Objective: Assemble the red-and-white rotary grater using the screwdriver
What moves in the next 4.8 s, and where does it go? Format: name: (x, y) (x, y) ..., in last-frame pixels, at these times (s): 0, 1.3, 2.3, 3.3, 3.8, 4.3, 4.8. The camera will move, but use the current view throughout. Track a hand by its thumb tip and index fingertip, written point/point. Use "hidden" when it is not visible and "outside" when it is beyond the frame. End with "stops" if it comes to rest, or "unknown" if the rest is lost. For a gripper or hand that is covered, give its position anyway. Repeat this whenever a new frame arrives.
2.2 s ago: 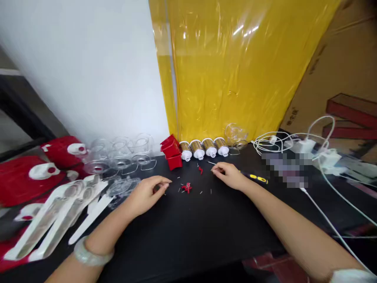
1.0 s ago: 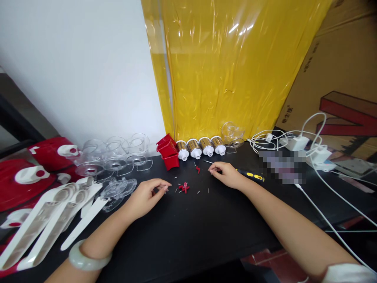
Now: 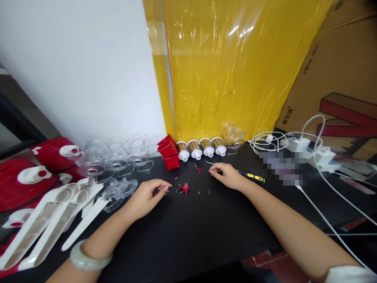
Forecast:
clear plastic grater body: (140, 153) (140, 153) (140, 153) (140, 153) (137, 159) (141, 170) (163, 212)
left hand: (167, 188)/(171, 188) (151, 174)/(154, 170) (137, 155)/(133, 143) (132, 160)/(130, 154) (131, 162)/(129, 157) (129, 184)/(122, 176) (146, 221)/(147, 212)
right hand: (211, 172)/(210, 174) (211, 172)/(210, 174) (211, 171)/(209, 173) (212, 176)/(210, 177) (212, 179)/(209, 180) (202, 183)/(194, 172) (166, 224)/(153, 180)

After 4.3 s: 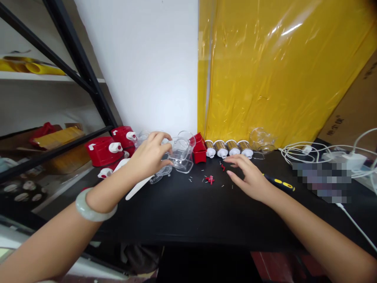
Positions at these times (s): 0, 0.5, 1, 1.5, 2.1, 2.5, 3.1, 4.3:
clear plastic grater body: (181, 153) (198, 184) (200, 184) (198, 181) (197, 186) stops
clear plastic cover piece: (162, 171) (162, 171) (162, 171) (162, 170) (165, 136) (196, 158) (200, 159) (196, 171)
left hand: (173, 161)/(169, 155) (187, 187)/(187, 181) (160, 171)/(164, 160) (155, 174)/(160, 170) (168, 146)/(160, 147) (200, 162)/(190, 163) (166, 143)/(176, 152) (177, 159)/(180, 160)
right hand: (229, 172)/(223, 161) (199, 193)/(193, 159) (197, 192)/(198, 164) (195, 186)/(197, 164) (197, 167)/(197, 144) (192, 168)/(188, 140) (200, 178)/(189, 149) (197, 181)/(186, 167)

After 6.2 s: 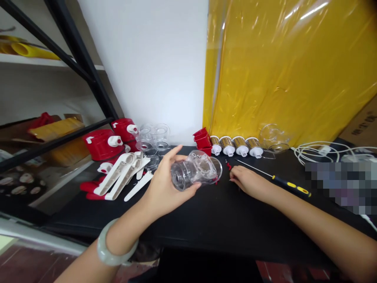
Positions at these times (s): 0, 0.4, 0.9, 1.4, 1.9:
clear plastic grater body: (194, 172) (199, 172) (202, 176) (201, 177) (200, 180)
clear plastic cover piece: (202, 164) (207, 166) (211, 168) (211, 169) (208, 169)
small metal screw: (229, 170) (228, 154) (211, 156) (208, 155) hidden
left hand: (195, 183)/(181, 146) (202, 181)/(193, 144) (208, 185)/(197, 146) (208, 186)/(195, 146) (212, 187)/(186, 147)
right hand: (233, 178)/(233, 181) (231, 153)/(232, 155) (213, 157)/(214, 159) (212, 156)/(211, 158) (214, 165)/(199, 158)

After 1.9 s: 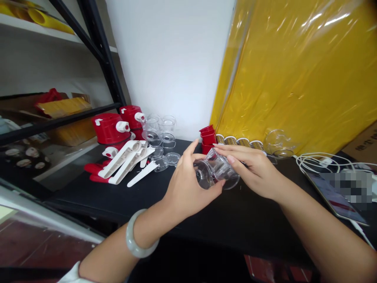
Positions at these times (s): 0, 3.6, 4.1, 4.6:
clear plastic grater body: (214, 172) (203, 163) stops
clear plastic cover piece: (219, 164) (210, 160) stops
left hand: (221, 181)/(200, 140) (204, 172)/(203, 150) stops
right hand: (226, 160)/(211, 151) (291, 129)/(290, 124) unknown

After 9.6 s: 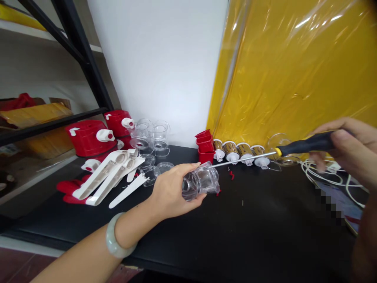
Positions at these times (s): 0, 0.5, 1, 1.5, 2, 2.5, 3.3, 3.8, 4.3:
clear plastic grater body: (199, 182) (199, 181) (199, 180) (198, 178) (197, 172) (186, 158) (189, 164) (187, 163) (187, 166)
clear plastic cover piece: (208, 177) (208, 176) (208, 175) (207, 172) (205, 167) (194, 152) (196, 157) (192, 153) (192, 156)
black and yellow screwdriver: hidden hidden (277, 151) (270, 149) (266, 146) (282, 149) (246, 157) (270, 148) (291, 146)
left hand: (201, 192)/(198, 166) (200, 192)/(198, 165) (201, 191)/(198, 165) (200, 186)/(198, 165) (197, 181)/(199, 162) (189, 169)/(176, 145) (192, 173)/(181, 149) (191, 167)/(174, 146) (190, 169)/(175, 146)

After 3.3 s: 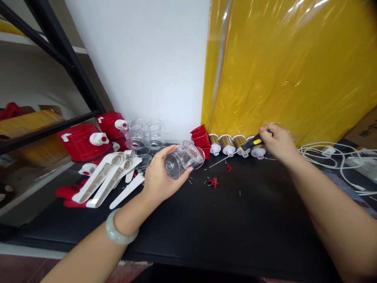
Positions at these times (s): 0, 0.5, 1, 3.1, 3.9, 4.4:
clear plastic grater body: (183, 160) (181, 159) (181, 162) (192, 175) (201, 192) (202, 192)
clear plastic cover piece: (189, 153) (186, 149) (185, 152) (199, 169) (216, 184) (213, 181)
black and yellow screwdriver: (240, 149) (263, 138) (281, 134) (268, 143) (270, 167) (274, 165)
left hand: (187, 169)/(173, 146) (185, 163)/(167, 144) (184, 165)/(167, 144) (197, 184)/(195, 156) (214, 196)/(218, 170) (212, 192)/(216, 166)
right hand: (258, 130)/(261, 137) (286, 118)/(287, 126) (314, 112)/(311, 118) (292, 113)/(290, 123) (307, 148)/(292, 154) (318, 155)/(308, 150)

